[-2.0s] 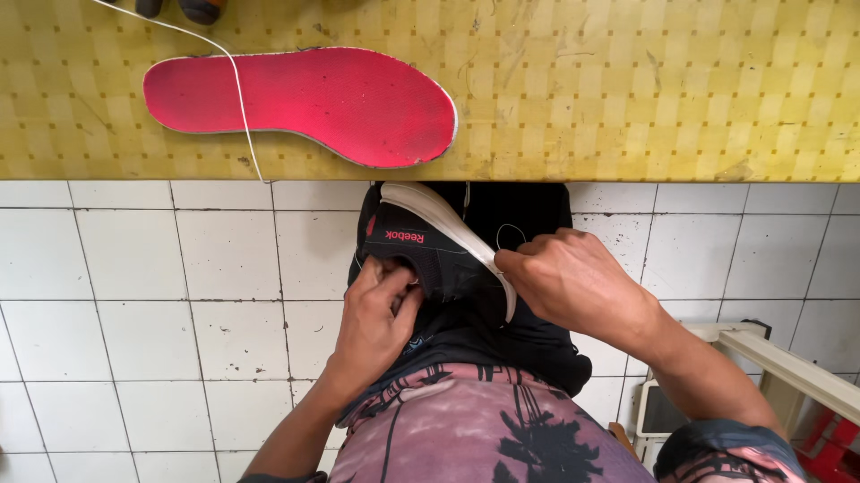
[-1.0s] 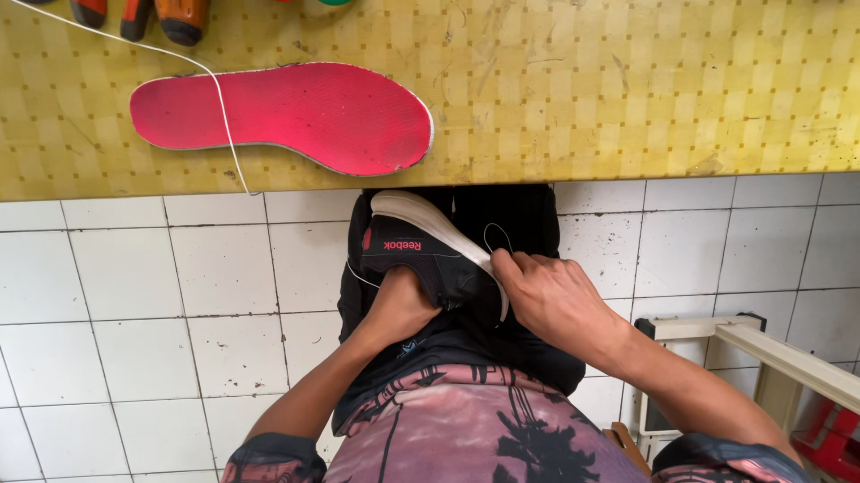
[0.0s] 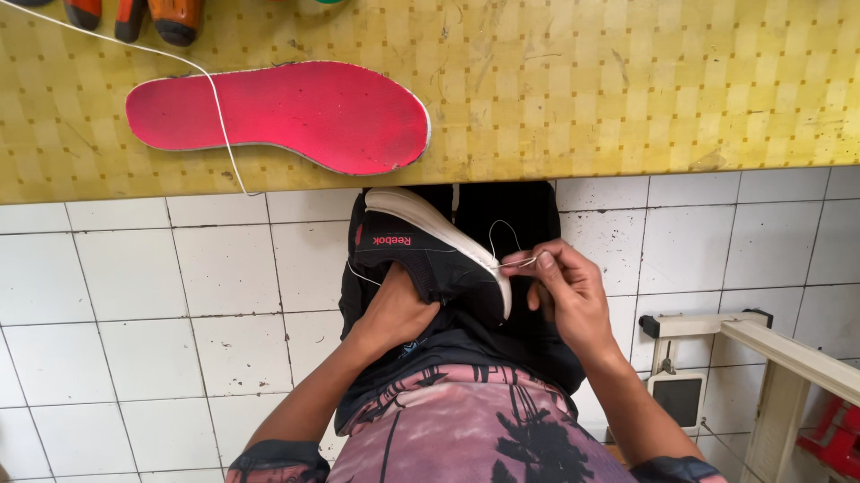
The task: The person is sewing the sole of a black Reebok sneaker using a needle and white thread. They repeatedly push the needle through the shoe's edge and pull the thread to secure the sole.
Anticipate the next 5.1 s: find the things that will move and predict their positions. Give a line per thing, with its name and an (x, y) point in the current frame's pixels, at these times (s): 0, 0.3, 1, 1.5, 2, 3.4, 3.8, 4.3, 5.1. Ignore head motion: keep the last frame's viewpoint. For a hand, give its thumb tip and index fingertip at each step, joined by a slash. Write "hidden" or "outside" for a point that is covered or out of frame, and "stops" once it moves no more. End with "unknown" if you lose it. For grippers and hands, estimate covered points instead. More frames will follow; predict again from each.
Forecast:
white sewing thread: (516, 263) (525, 274) (530, 270) (507, 265) (505, 277) (506, 222) stops
stitching awl with wooden handle: (542, 290) (569, 269) hidden hidden hidden hidden (542, 288) (542, 290) (510, 271)
left hand: (452, 285)/(439, 292) (447, 283)/(447, 282) (434, 293)/(440, 277) (415, 299)/(412, 320) (437, 263)/(443, 289) (467, 311)/(465, 277) (462, 294)/(466, 281) (460, 295)/(463, 278) (453, 298)/(456, 285)
right hand: (545, 258)/(534, 275) (559, 283)/(533, 272) (612, 276)/(581, 290) (484, 295)/(505, 281) (480, 303)/(494, 308) (522, 297)/(512, 281) (511, 287)/(499, 279) (519, 288)/(501, 279) (498, 289)/(497, 292)

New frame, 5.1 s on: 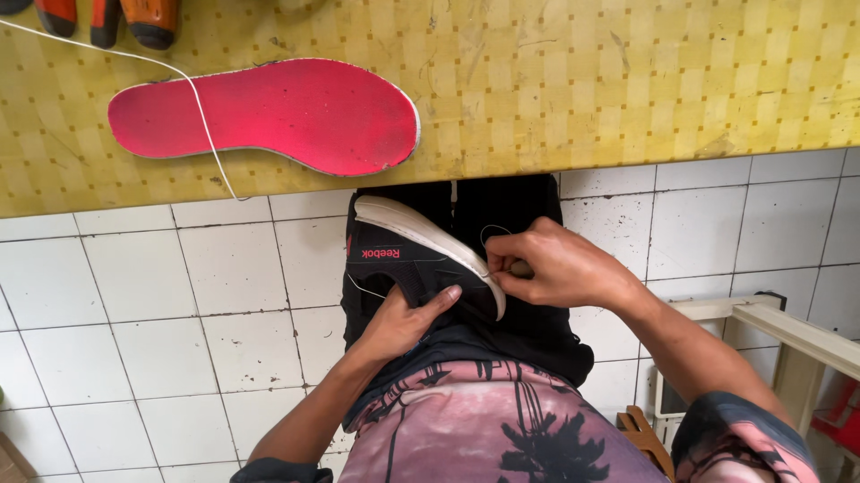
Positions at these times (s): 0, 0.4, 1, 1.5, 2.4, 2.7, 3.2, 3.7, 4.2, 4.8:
white sewing thread: (492, 228) (492, 228) (495, 235) (487, 236) (495, 236) (500, 233) (517, 267) (516, 273) (520, 281) (505, 271)
stitching awl with wooden handle: (515, 268) hidden hidden hidden hidden hidden (540, 295) (592, 278) hidden hidden
left hand: (458, 297)/(461, 283) (453, 293)/(455, 280) (423, 291)/(409, 317) (400, 271)/(408, 263) (444, 289)/(440, 287) (449, 289)/(448, 281) (435, 293)/(434, 285) (428, 298)/(427, 291) (423, 299)/(422, 294) (409, 283)/(417, 297)
right hand: (503, 287)/(502, 290) (492, 289)/(492, 293) (514, 274)/(511, 282) (515, 271)/(501, 271) (512, 271)/(508, 276) (515, 272)/(529, 269) (545, 266)/(536, 287) (553, 303)/(528, 282) (566, 279)/(566, 316) (484, 296)/(508, 279)

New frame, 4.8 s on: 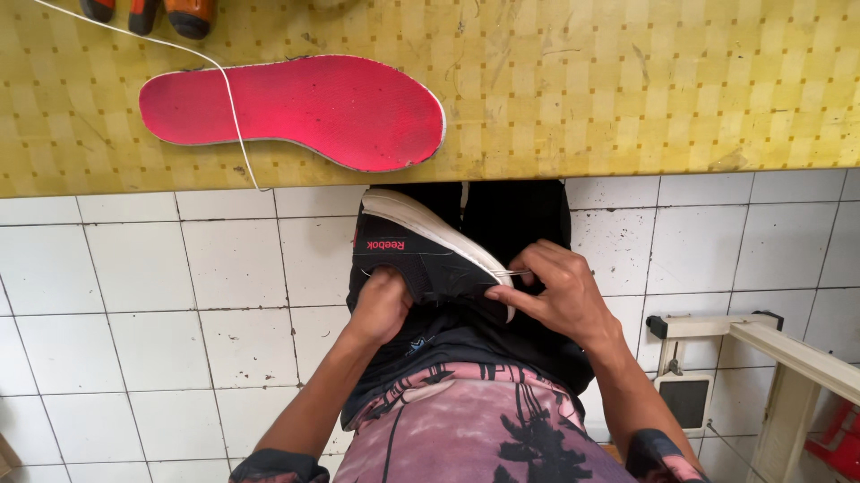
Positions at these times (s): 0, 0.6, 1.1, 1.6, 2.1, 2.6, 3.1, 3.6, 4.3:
white sewing thread: (513, 272) (512, 290) (524, 278) (523, 270) (371, 278) (371, 278) (371, 278) (371, 278) (394, 262)
stitching awl with wooden handle: hidden hidden hidden hidden (568, 311) (556, 298) (533, 281) hidden hidden
left hand: (415, 283)/(422, 297) (445, 289)/(443, 292) (432, 299)/(435, 298) (445, 297)/(456, 306) (474, 289)/(475, 280) (474, 291)/(476, 279) (468, 290)/(473, 283) (462, 291)/(464, 278) (399, 265)/(414, 288)
right hand: (490, 296)/(515, 281) (493, 298)/(517, 310) (499, 297)/(526, 294) (510, 309)/(522, 288) (532, 304)/(520, 295) (528, 291)/(513, 284) (520, 290)/(513, 289) (494, 294)/(493, 297) (525, 283)/(512, 287)

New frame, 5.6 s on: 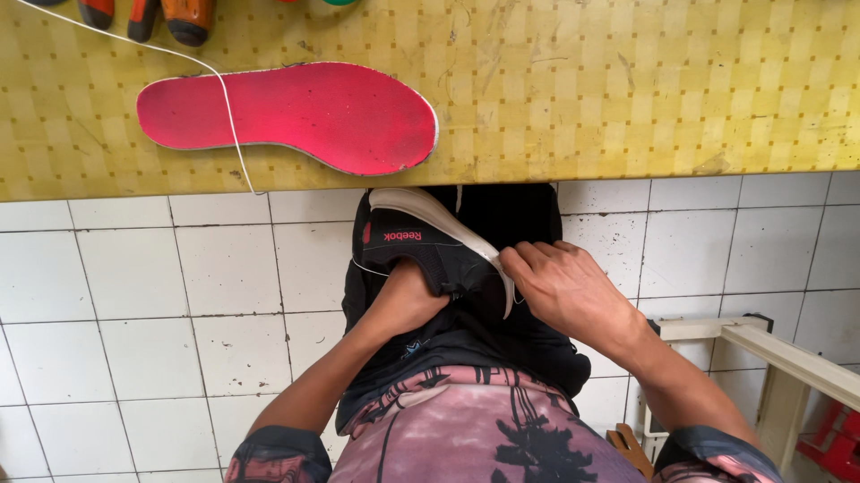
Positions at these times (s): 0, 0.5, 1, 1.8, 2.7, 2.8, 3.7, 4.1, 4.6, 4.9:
black Reebok sneaker: (437, 251) (437, 254) (442, 255) (430, 262) (425, 273) (422, 272) (423, 263) (422, 265) (420, 265) (426, 270)
white sewing thread: (368, 268) (368, 270) (541, 258) (518, 269) (533, 262) (513, 262) (503, 255) (506, 269) (504, 267) (509, 220)
stitching awl with wooden handle: hidden hidden hidden (583, 296) (623, 257) hidden hidden hidden hidden hidden
left hand: (468, 282)/(459, 278) (457, 289)/(445, 290) (447, 290)/(437, 291) (434, 311)/(436, 300) (420, 319)/(425, 318) (418, 318)/(422, 320) (425, 296)/(417, 318) (416, 306)/(411, 330) (438, 343)/(443, 291) (451, 302)/(454, 290)
right hand: (516, 273)/(516, 277) (515, 276)/(515, 283) (577, 257)/(578, 251) (548, 316)/(537, 306) (601, 243)/(600, 221) (508, 305)/(510, 262) (490, 289)/(495, 267) (489, 290)/(517, 290) (490, 295)/(506, 294) (591, 255)/(580, 220)

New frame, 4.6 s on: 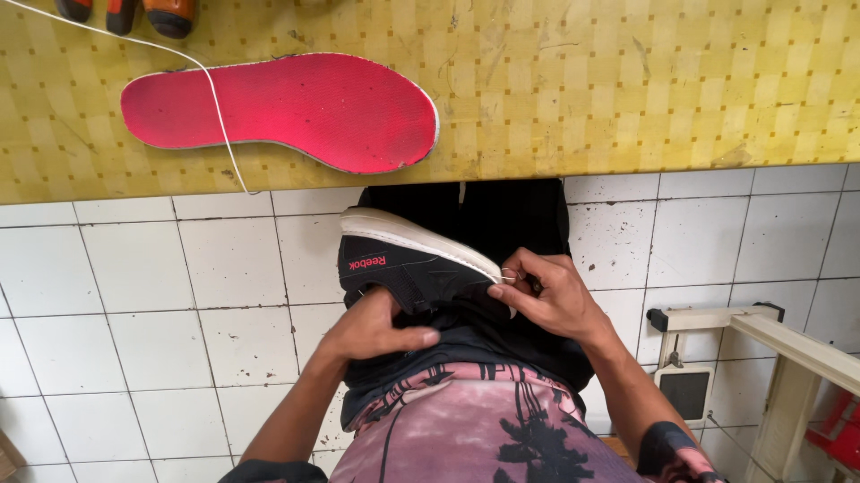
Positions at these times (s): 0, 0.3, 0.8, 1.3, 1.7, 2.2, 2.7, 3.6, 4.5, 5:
black Reebok sneaker: (422, 263) (428, 268) (430, 270) (429, 273) (425, 278) (422, 281) (420, 272) (423, 267) stops
white sewing thread: (509, 275) (515, 228) (515, 228) (515, 228) (515, 228) (515, 228) (490, 240) (497, 243) (526, 268) (526, 276)
left hand: (441, 344)/(446, 290) (454, 301)/(457, 288) (458, 312)/(462, 293) (458, 311)/(465, 295) (455, 320)/(460, 305) (454, 311)/(460, 295) (402, 324)/(404, 319) (412, 285)/(424, 301) (447, 301)/(445, 314) (424, 313)/(420, 326)
right hand: (494, 294)/(511, 293) (600, 253)/(589, 216) (521, 288)/(510, 282) (519, 282)/(510, 279) (507, 280)/(509, 286) (491, 288)/(491, 292) (501, 289)/(521, 292) (511, 279)/(507, 283) (553, 263)/(566, 247) (569, 266)/(563, 276)

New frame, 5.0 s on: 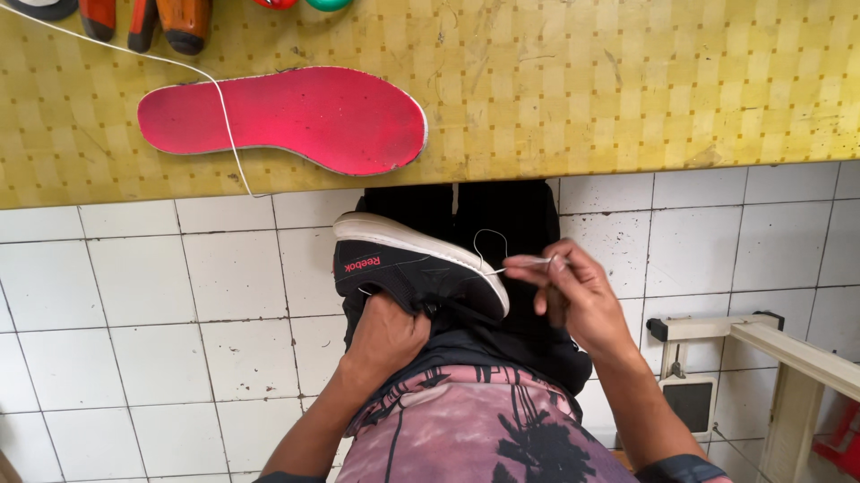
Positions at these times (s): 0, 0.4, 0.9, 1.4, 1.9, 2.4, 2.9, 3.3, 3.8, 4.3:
white sewing thread: (511, 267) (519, 270) (519, 278) (485, 256) (529, 266) (364, 321) (324, 315) (363, 329) (498, 267) (506, 278)
left hand: (420, 315)/(416, 328) (419, 304)/(412, 321) (416, 303)/(412, 315) (408, 311)/(404, 316) (409, 312)/(408, 318) (345, 325)/(353, 356) (252, 318)/(270, 334) (337, 347)/(354, 369) (418, 306)/(406, 321) (423, 301)/(411, 312)
right hand: (558, 264)/(552, 275) (561, 271)/(555, 280) (553, 273)/(547, 288) (494, 271)/(477, 272) (616, 235)/(617, 218) (462, 311)/(494, 298) (472, 299)/(521, 308) (476, 301)/(527, 308) (485, 292)/(488, 270) (483, 287)/(511, 284)

